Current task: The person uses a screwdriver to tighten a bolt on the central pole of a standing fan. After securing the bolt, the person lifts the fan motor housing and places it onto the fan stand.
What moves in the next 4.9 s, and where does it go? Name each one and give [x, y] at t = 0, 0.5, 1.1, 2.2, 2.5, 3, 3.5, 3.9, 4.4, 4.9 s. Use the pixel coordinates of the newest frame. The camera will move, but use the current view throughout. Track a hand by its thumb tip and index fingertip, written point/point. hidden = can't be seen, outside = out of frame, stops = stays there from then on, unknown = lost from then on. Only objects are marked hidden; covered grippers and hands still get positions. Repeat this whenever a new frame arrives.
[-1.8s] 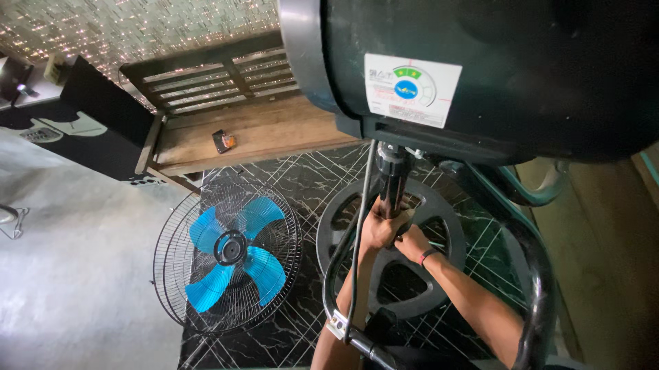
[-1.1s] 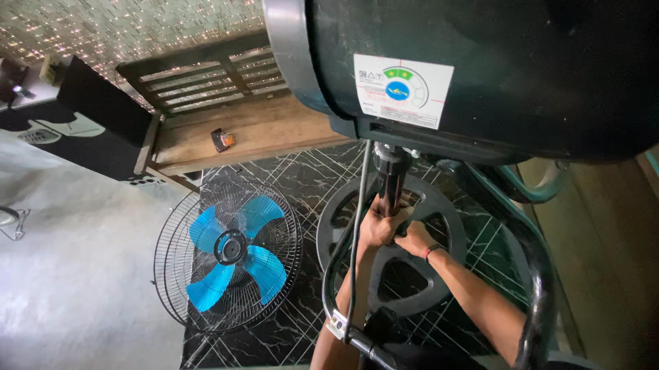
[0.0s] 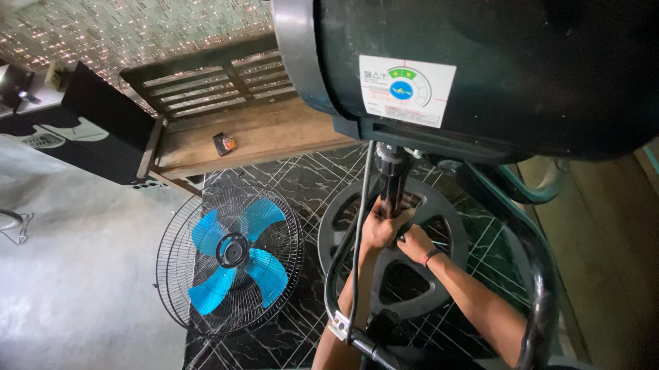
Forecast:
right hand: [397, 240]/[401, 237] [396, 239]/[398, 234] [397, 237]/[397, 229] [395, 237]/[397, 232] [396, 237]/[399, 232] [397, 236]/[397, 235] [395, 238]/[396, 234] [394, 237]/[396, 236] [411, 234]/[413, 235] [398, 256]/[414, 251]

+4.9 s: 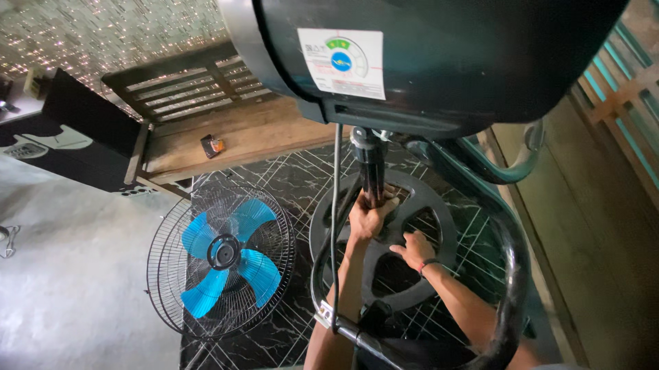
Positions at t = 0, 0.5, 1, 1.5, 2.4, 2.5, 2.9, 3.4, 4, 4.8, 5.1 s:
black fan pole with motor housing and tubular frame: [373, 178] [371, 178] [373, 173] [369, 175] [372, 172] [374, 172] [385, 173] [408, 185] [460, 181] [454, 180] [489, 220]
black fan switch box: [375, 317] [374, 316] [380, 315] [377, 321] [355, 344] [355, 338] [359, 338] [367, 349] [404, 349] [397, 332] hidden
left hand: [396, 203]/[387, 195] [396, 200]/[387, 194] [395, 201]/[391, 198] [396, 204]/[389, 197] [395, 207]/[392, 206] [396, 209]/[393, 208] [392, 214]/[385, 208] [350, 215]/[354, 193] [393, 256]/[367, 214] stops
right hand: [391, 248]/[406, 242] [392, 247]/[402, 217] [395, 248]/[397, 214] [395, 248]/[398, 212] [451, 259]/[444, 267] [436, 270]/[434, 273] [403, 284]/[408, 279] [368, 217]/[370, 208] [411, 208]/[409, 218] [403, 201]/[405, 213] [416, 220]/[418, 230]

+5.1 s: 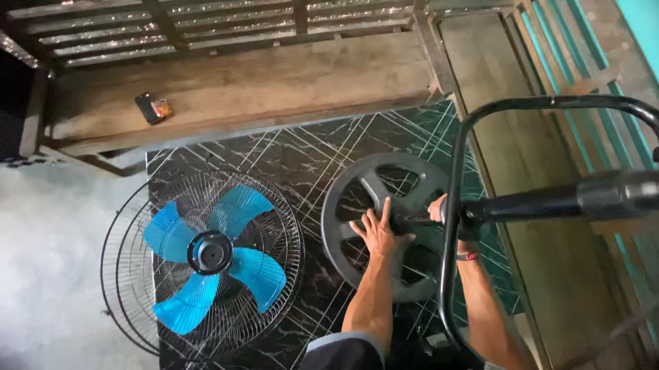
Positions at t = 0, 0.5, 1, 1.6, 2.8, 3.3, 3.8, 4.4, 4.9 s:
black fan pole with motor housing and tubular frame: [525, 206] [512, 191] [497, 160] [557, 195] [630, 183] [588, 177] [510, 187] [406, 217] [334, 239]
black fan switch box: hidden hidden hidden hidden outside outside outside outside [516, 334]
left hand: [414, 240]/[385, 196] [413, 239]/[385, 196] [414, 242]/[388, 197] [409, 227]/[383, 182] [403, 264]/[419, 261] [409, 269]/[410, 262] [431, 241]/[425, 218] [454, 233]/[441, 226] [361, 224]/[348, 222]
right hand: [445, 205]/[442, 215] [448, 204]/[441, 212] [447, 188]/[442, 199] [510, 131]/[502, 147] [542, 204]/[541, 210] [516, 220]/[509, 227] [470, 239]/[461, 247] [416, 281]/[409, 271] [555, 338]/[505, 341]

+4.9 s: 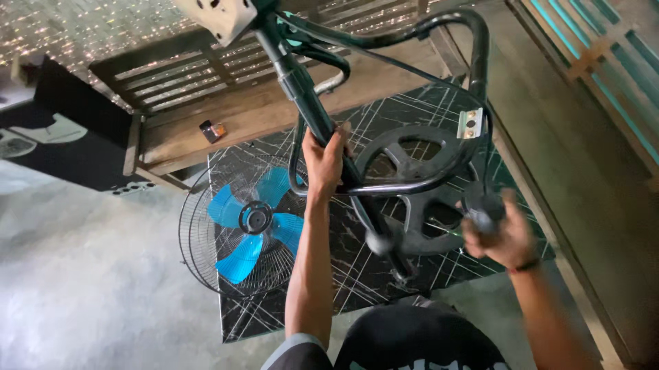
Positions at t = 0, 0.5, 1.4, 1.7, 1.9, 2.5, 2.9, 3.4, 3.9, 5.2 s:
black fan pole with motor housing and tubular frame: [329, 142] [343, 152] [363, 140] [374, 139] [371, 138] [375, 132] [373, 132] [370, 124] [369, 119] [325, 147]
black fan switch box: [484, 209] [476, 213] [445, 176] [448, 176] [447, 177] [437, 182] [424, 189] [428, 187] [419, 195] [404, 226]
left hand: [345, 128]/[338, 130] [357, 146]/[349, 146] [375, 137]/[361, 132] [384, 139]/[372, 135] [384, 134]/[372, 131] [387, 129]/[374, 127] [388, 127]/[367, 126] [383, 121]/[366, 120] [381, 116]/[365, 111] [346, 151]/[337, 147]
right hand: [515, 205]/[475, 216] [502, 222]/[468, 208] [456, 190]/[451, 178] [457, 188]/[453, 177] [456, 189]/[453, 180] [441, 195]/[445, 192] [424, 204]/[430, 194] [429, 203]/[433, 197] [422, 208]/[427, 198] [412, 231]/[414, 222]

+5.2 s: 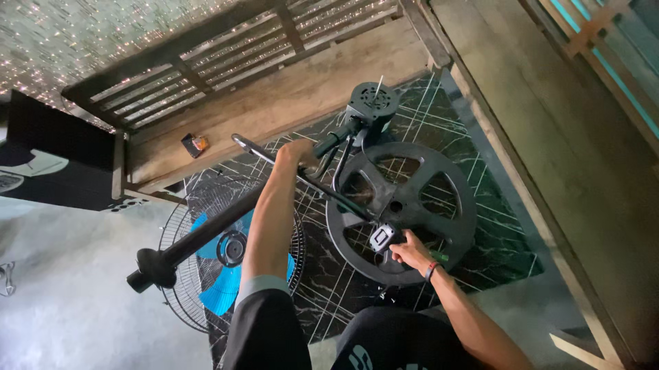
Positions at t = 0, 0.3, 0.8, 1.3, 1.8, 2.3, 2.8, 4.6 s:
black fan pole with motor housing and tubular frame: [295, 162] [285, 171] [284, 167] [255, 173] stops
black fan switch box: [385, 238] [384, 239] [373, 239] [368, 240] [366, 234] stops
fan power cord: hidden hidden hidden hidden [375, 267] [393, 255] [407, 315] [391, 296]
left hand: [316, 165]/[307, 162] [299, 170]/[298, 155] [303, 166]/[296, 147] [296, 172]/[297, 159] [362, 270]/[356, 261] [379, 280]/[378, 274] [391, 301]/[400, 298] [299, 275]/[305, 262]
right hand: [392, 245]/[396, 232] [391, 248]/[394, 231] [382, 257]/[382, 234] [380, 255]/[384, 230] [398, 269]/[393, 255] [400, 264]/[402, 260] [408, 273]/[397, 264] [446, 238]/[428, 225]

